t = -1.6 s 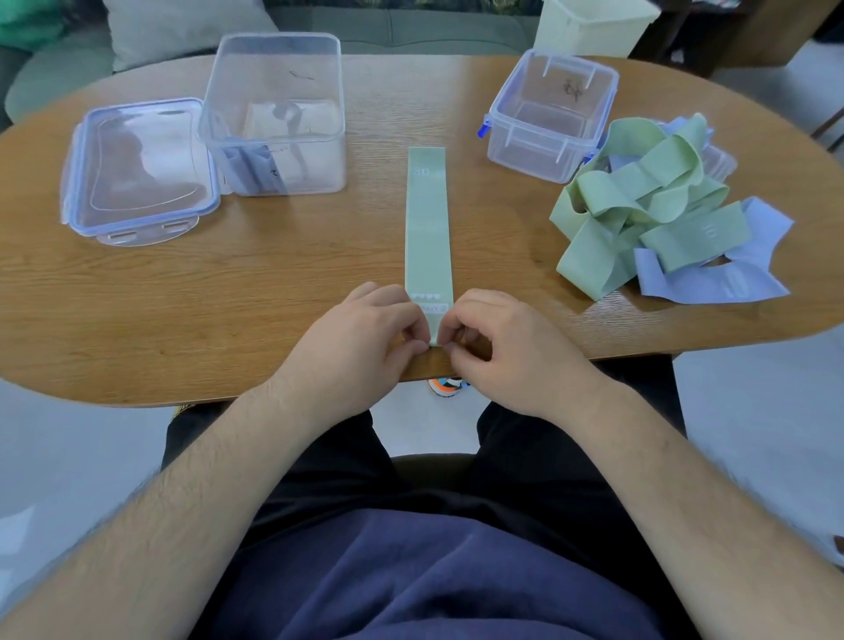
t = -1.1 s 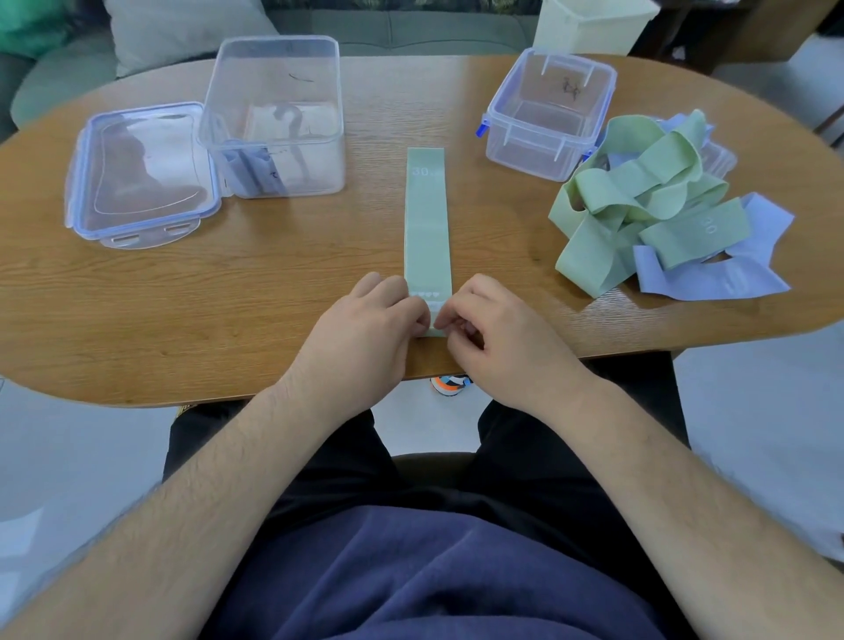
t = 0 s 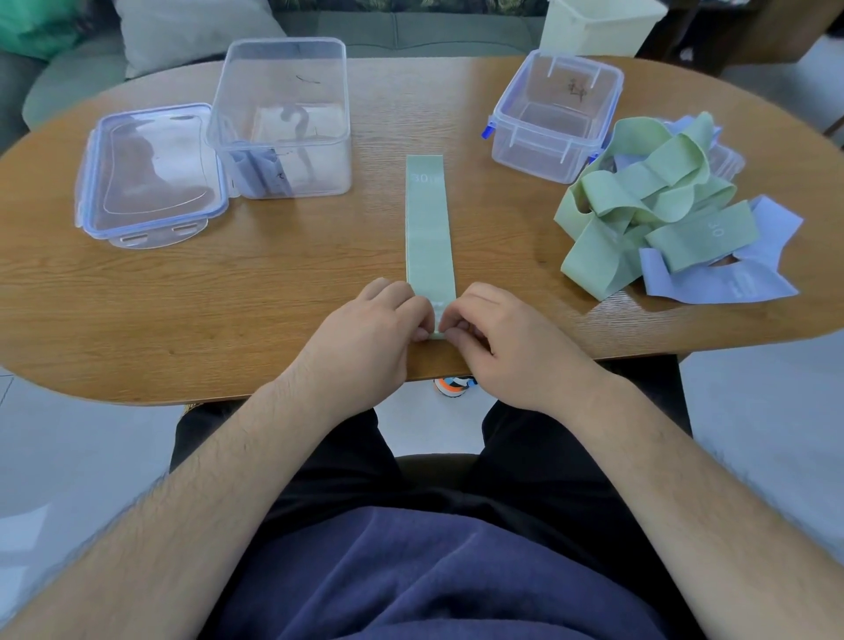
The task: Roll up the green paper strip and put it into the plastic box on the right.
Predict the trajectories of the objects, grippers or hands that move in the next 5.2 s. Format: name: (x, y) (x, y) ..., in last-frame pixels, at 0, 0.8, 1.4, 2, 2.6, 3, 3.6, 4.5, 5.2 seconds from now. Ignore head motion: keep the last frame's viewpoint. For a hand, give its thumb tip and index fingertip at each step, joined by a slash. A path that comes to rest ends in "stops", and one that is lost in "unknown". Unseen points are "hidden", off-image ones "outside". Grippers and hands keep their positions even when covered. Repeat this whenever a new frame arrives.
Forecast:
green resistance band strip: (429, 247) (429, 241) (429, 244) (424, 246) (423, 234) (422, 229) (422, 220) (420, 215) (417, 209)
left hand: (407, 329)/(418, 330) (409, 320)/(422, 311) (413, 309)/(418, 312) (419, 320)/(419, 308) (413, 288)/(412, 290) (422, 284)/(417, 281) (418, 270)/(410, 254) (419, 262)/(424, 245) (420, 235)/(413, 225)
right hand: (452, 328)/(443, 332) (457, 310)/(451, 308) (454, 314)/(447, 309) (449, 317)/(442, 304) (445, 294)/(439, 288) (442, 277)/(434, 278) (442, 263)/(438, 254) (440, 265)/(432, 243) (432, 245)/(428, 228)

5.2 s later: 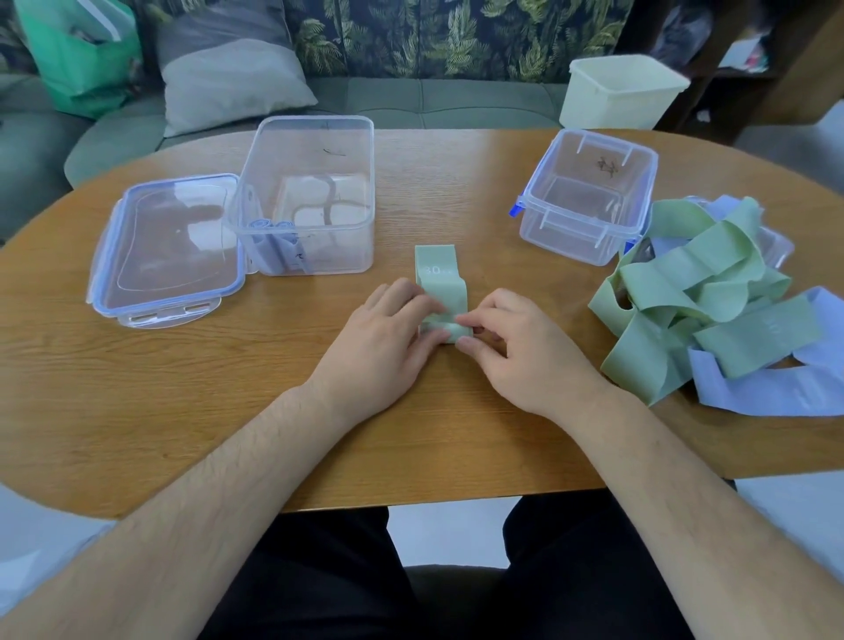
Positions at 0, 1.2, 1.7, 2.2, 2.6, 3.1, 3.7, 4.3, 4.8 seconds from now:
green resistance band strip: (442, 297) (451, 270) (450, 259) (453, 253) (464, 325) (464, 368) (461, 368) (442, 351) (446, 339)
left hand: (444, 328)/(436, 313) (439, 273)/(440, 269) (434, 268)/(431, 263) (433, 273)/(432, 250) (485, 348)/(468, 315) (488, 383)/(472, 338) (491, 381)/(473, 340) (465, 369)/(442, 275) (460, 343)/(454, 339)
right hand: (457, 336)/(452, 315) (458, 273)/(456, 274) (459, 265)/(455, 253) (456, 255)/(451, 244) (488, 288)/(469, 314) (466, 358)/(441, 354) (464, 361)/(440, 342) (457, 358)/(456, 313) (471, 347)/(456, 341)

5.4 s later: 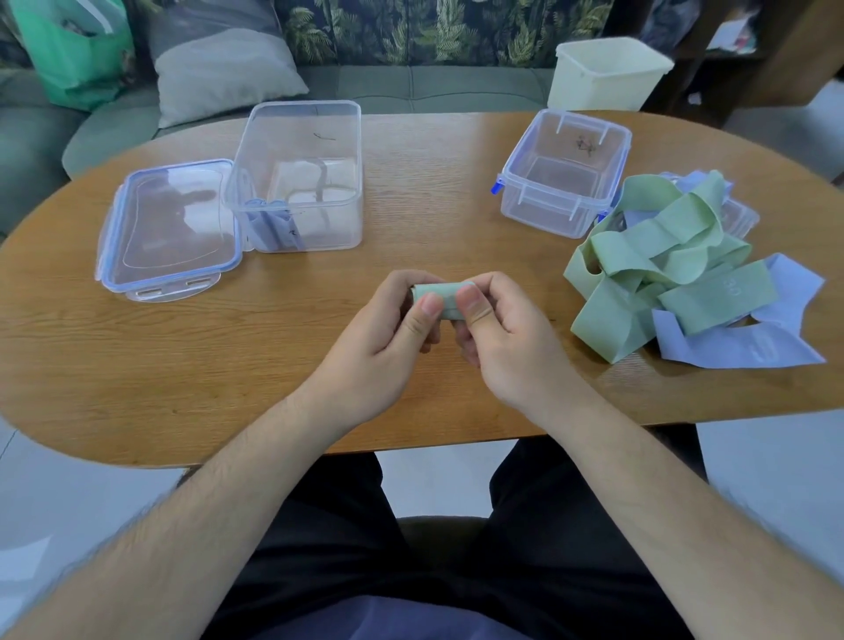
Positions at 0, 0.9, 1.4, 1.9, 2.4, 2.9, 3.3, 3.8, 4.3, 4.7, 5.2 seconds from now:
green resistance band strip: (442, 298) (440, 295) (490, 220) (544, 162) (521, 195) (518, 198) (517, 194) (516, 201) stops
green resistance band strip: (611, 322) (611, 322) (611, 322) (611, 322) (611, 322) (611, 322) (611, 322) (611, 322) (622, 314) (631, 316) (616, 316)
left hand: (434, 296)/(446, 294) (440, 293)/(442, 289) (504, 242)/(483, 215) (532, 230)/(501, 167) (528, 238)/(508, 170) (526, 237)/(511, 174) (515, 233)/(505, 174) (600, 272)/(609, 248) (649, 244)/(645, 194) (690, 206)/(691, 186) (627, 254)/(619, 237)
right hand: (458, 283)/(449, 304) (463, 284)/(444, 291) (510, 215)/(511, 182) (548, 160)/(542, 143) (528, 184)/(519, 181) (524, 185)/(521, 188) (527, 164)/(523, 183) (632, 267)/(625, 236) (710, 218)/(685, 206) (708, 274)/(714, 253) (675, 272)/(667, 263)

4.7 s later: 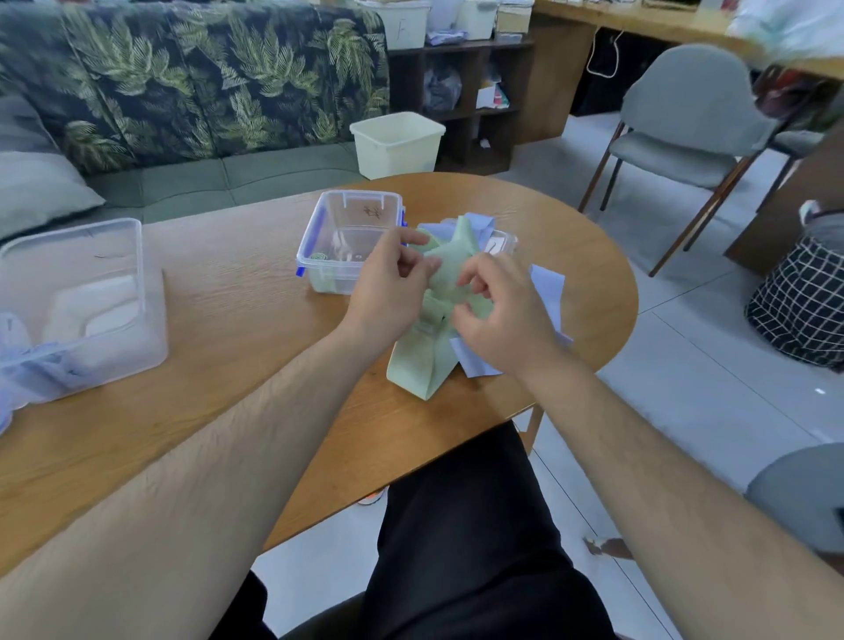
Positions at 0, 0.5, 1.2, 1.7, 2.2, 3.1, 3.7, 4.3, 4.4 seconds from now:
green resistance band strip: (422, 354) (425, 352) (423, 357) (423, 351) (443, 283) (394, 242) (176, 283) (181, 325) (216, 362)
left hand: (434, 256)/(427, 242) (414, 300)/(407, 287) (410, 300)/(412, 283) (422, 294)/(418, 273) (445, 229)/(425, 236) (377, 167)/(375, 160) (154, 175)/(162, 218) (62, 153)/(127, 178) (81, 175)/(130, 191)
right hand: (463, 304)/(463, 287) (453, 304)/(447, 298) (443, 302)/(443, 301) (445, 292)/(444, 292) (473, 195)/(470, 197) (404, 225)/(385, 221) (169, 144)/(188, 170) (107, 145)/(120, 161) (118, 165)/(130, 182)

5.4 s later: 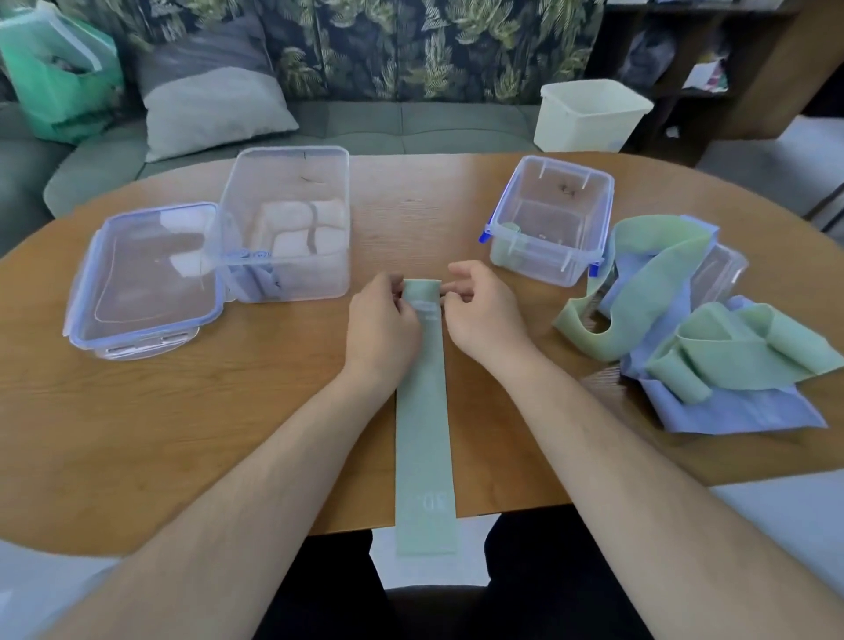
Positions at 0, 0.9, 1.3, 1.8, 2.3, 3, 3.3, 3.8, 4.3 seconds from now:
green resistance band strip: (425, 416) (418, 376) (418, 377) (421, 384) (421, 379) (422, 377) (418, 378) (419, 377) (421, 372)
left hand: (397, 299)/(399, 276) (390, 322)/(396, 297) (384, 356)/(394, 332) (393, 403)/(400, 375) (392, 415)/(395, 384) (402, 414)/(394, 376) (397, 422)/(389, 382) (411, 449)/(399, 402) (416, 460)/(414, 433)
right hand: (457, 294)/(449, 267) (460, 324)/(448, 297) (463, 357)/(453, 329) (457, 399)/(443, 375) (457, 402)/(446, 376) (456, 410)/(446, 383) (460, 412)/(444, 403) (458, 417)/(450, 413) (446, 444)/(439, 438)

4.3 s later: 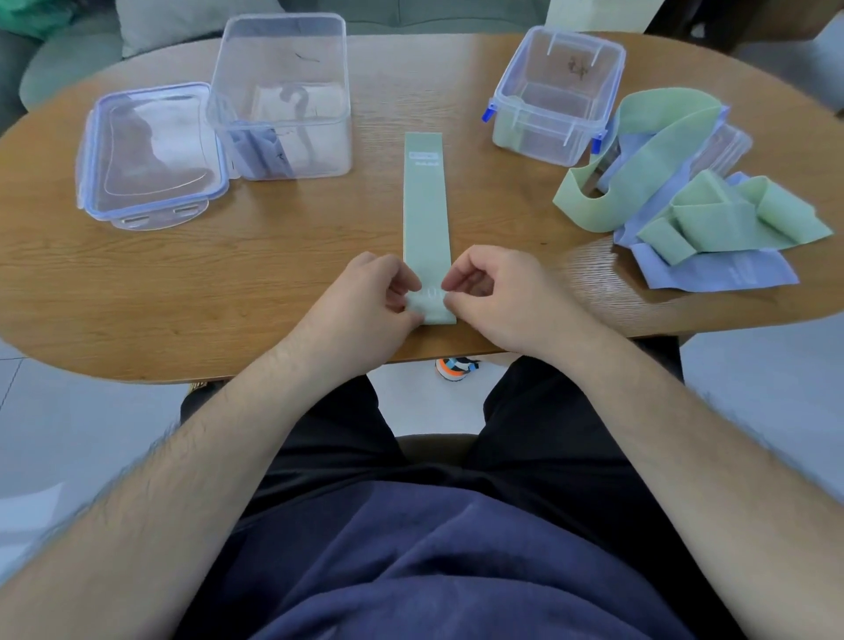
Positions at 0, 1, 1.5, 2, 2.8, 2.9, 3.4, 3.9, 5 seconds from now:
left hand: (421, 310)/(419, 286) (418, 310)/(420, 312) (429, 325)/(423, 320) (429, 321)/(417, 321) (429, 323)/(417, 318) (427, 317)/(417, 315) (416, 304)/(413, 304) (417, 314)/(416, 309) (419, 297)/(413, 301)
right hand: (449, 293)/(443, 288) (446, 310)/(439, 316) (446, 316)/(440, 318) (448, 323)/(441, 319) (440, 322)/(443, 323) (439, 320)/(442, 323) (445, 304)/(442, 309) (442, 308)/(438, 311) (450, 291)/(441, 294)

